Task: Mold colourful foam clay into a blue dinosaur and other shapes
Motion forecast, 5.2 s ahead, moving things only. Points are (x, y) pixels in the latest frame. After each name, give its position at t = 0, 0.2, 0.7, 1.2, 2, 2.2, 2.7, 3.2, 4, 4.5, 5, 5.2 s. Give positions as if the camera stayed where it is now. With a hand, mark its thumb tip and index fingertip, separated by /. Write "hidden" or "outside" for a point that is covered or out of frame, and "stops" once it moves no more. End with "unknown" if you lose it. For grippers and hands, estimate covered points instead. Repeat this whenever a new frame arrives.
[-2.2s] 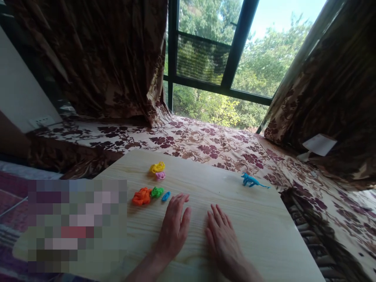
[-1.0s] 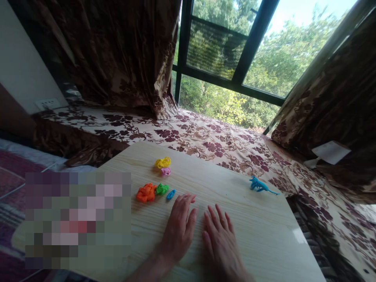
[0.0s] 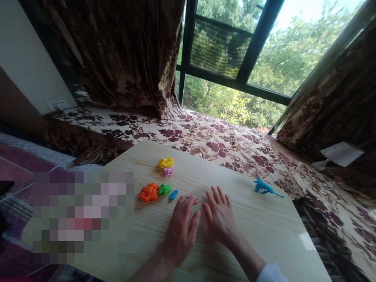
right hand: (206, 203)/(207, 191) (207, 195)/(207, 184) (206, 198)/(206, 188) (201, 227)/(200, 209) (204, 205)/(203, 193) (206, 200)/(205, 189) (206, 198)/(205, 187) (199, 226)/(196, 207) (202, 207)/(202, 194) (196, 228)/(193, 207) (202, 208)/(201, 194) (195, 224)/(193, 205)

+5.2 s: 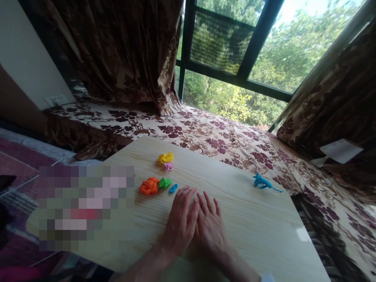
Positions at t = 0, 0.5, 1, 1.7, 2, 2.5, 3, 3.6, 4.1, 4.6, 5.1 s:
bright pink clay roll: hidden hidden (210, 216) (205, 237) (209, 228) (169, 199) (183, 175) (179, 177) stops
small bright pink clay piece: hidden hidden hidden hidden hidden (277, 227) (238, 219) (234, 190) (226, 192) (225, 194) (228, 196)
left hand: (195, 207)/(198, 191) (193, 204)/(195, 189) (203, 226)/(212, 205) (224, 245)/(225, 262) (228, 237)/(226, 251) (190, 198)/(190, 203) (193, 178)/(194, 176) (238, 177)/(240, 192) (228, 187)/(233, 192) (229, 194)/(232, 195) (227, 193)/(230, 201)
right hand: (195, 217)/(192, 199) (195, 219)/(192, 199) (218, 234)/(211, 211) (225, 261)/(220, 257) (229, 246)/(225, 248) (264, 225)/(260, 221) (244, 224)/(235, 215) (238, 195)/(237, 189) (230, 196)/(228, 191) (230, 200)/(227, 196) (229, 203)/(228, 193)

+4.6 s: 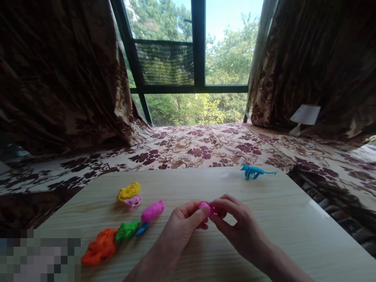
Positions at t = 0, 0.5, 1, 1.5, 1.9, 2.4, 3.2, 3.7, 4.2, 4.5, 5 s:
small bright pink clay piece: (205, 209) (211, 209) (209, 213) (207, 214) (210, 214) (209, 213) (209, 217) (187, 224) (201, 217) (209, 213) (210, 223)
left hand: (209, 207)/(216, 206) (208, 207)/(217, 214) (210, 209)/(219, 216) (211, 212)/(220, 215) (209, 210)/(221, 216) (206, 206)/(219, 215) (209, 209)/(217, 216) (193, 197)/(188, 218) (188, 197)/(189, 221) (208, 214)/(212, 203) (210, 219)/(213, 220)
right hand: (214, 215)/(208, 210) (215, 218)/(209, 205) (215, 222)/(206, 209) (213, 224)/(206, 208) (214, 223)/(210, 215) (214, 223)/(209, 214) (215, 220)/(213, 217) (219, 214)/(212, 211) (218, 216)/(211, 214) (213, 225)/(209, 213) (216, 228)/(215, 229)

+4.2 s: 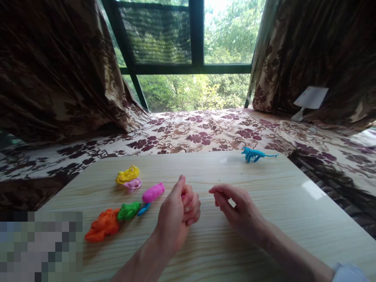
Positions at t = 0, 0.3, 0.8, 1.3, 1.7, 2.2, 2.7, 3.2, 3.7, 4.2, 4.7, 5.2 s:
small bright pink clay piece: (201, 197) (209, 193) (210, 203) (201, 211) (202, 209) (203, 207) (204, 205) (223, 211) (214, 198) (214, 201) (215, 203) (218, 209)
left hand: (187, 178)/(189, 201) (208, 195)/(212, 184) (210, 200)/(213, 200) (179, 174)/(182, 176) (155, 171)/(163, 164) (162, 171)/(168, 165) (183, 181)/(189, 180) (214, 204)/(218, 207) (213, 197)/(217, 194) (212, 194)/(223, 193) (212, 197)/(223, 196) (218, 208)/(226, 205)
right hand: (218, 197)/(211, 194) (213, 204)/(209, 194) (216, 208)/(215, 208) (196, 164)/(188, 157) (181, 177)/(173, 165) (184, 176)/(176, 166) (201, 161)/(193, 154) (215, 162)/(207, 158) (221, 187)/(214, 178) (216, 216)/(208, 190) (216, 219)/(208, 192) (216, 220)/(208, 206)

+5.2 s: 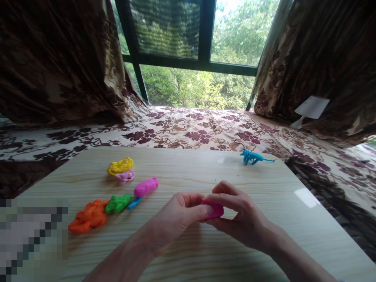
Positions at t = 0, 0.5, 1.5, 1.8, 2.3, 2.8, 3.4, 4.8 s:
small bright pink clay piece: (213, 210) (209, 201) (212, 209) (212, 207) (211, 197) (213, 203) (214, 203) (217, 203)
left hand: (215, 209)/(223, 206) (214, 204)/(218, 197) (214, 210)/(221, 214) (214, 206)/(220, 210) (211, 198)/(214, 196) (211, 201)/(220, 200) (212, 203)/(221, 200) (213, 202)/(224, 201)
right hand: (211, 221)/(204, 206) (213, 218)/(207, 186) (212, 225)/(202, 201) (211, 223)/(203, 191) (213, 215)/(212, 184) (211, 217)/(206, 192) (211, 217)/(206, 192) (212, 214)/(205, 197)

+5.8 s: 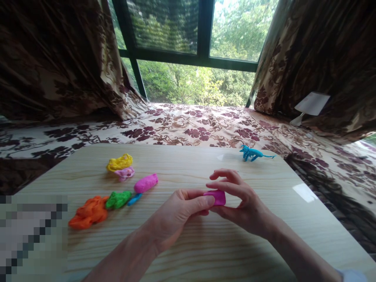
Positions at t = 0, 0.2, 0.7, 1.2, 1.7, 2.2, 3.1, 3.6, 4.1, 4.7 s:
small bright pink clay piece: (216, 197) (213, 194) (210, 190) (211, 198) (212, 198) (209, 189) (212, 192) (210, 192) (210, 190) (215, 203)
left hand: (215, 200)/(223, 197) (213, 198)/(220, 194) (210, 194)/(214, 191) (212, 197)/(219, 197) (214, 199)/(220, 203) (211, 191)/(214, 186) (210, 190)/(211, 191) (208, 189)/(214, 185) (209, 191)/(215, 190) (216, 198)/(224, 196)
right hand: (213, 211)/(206, 188) (214, 209)/(207, 186) (219, 200)/(209, 179) (211, 211)/(205, 183) (211, 213)/(204, 187) (215, 202)/(209, 183) (217, 190)/(212, 193) (216, 191)/(209, 187) (217, 199)/(212, 178) (210, 217)/(204, 192)

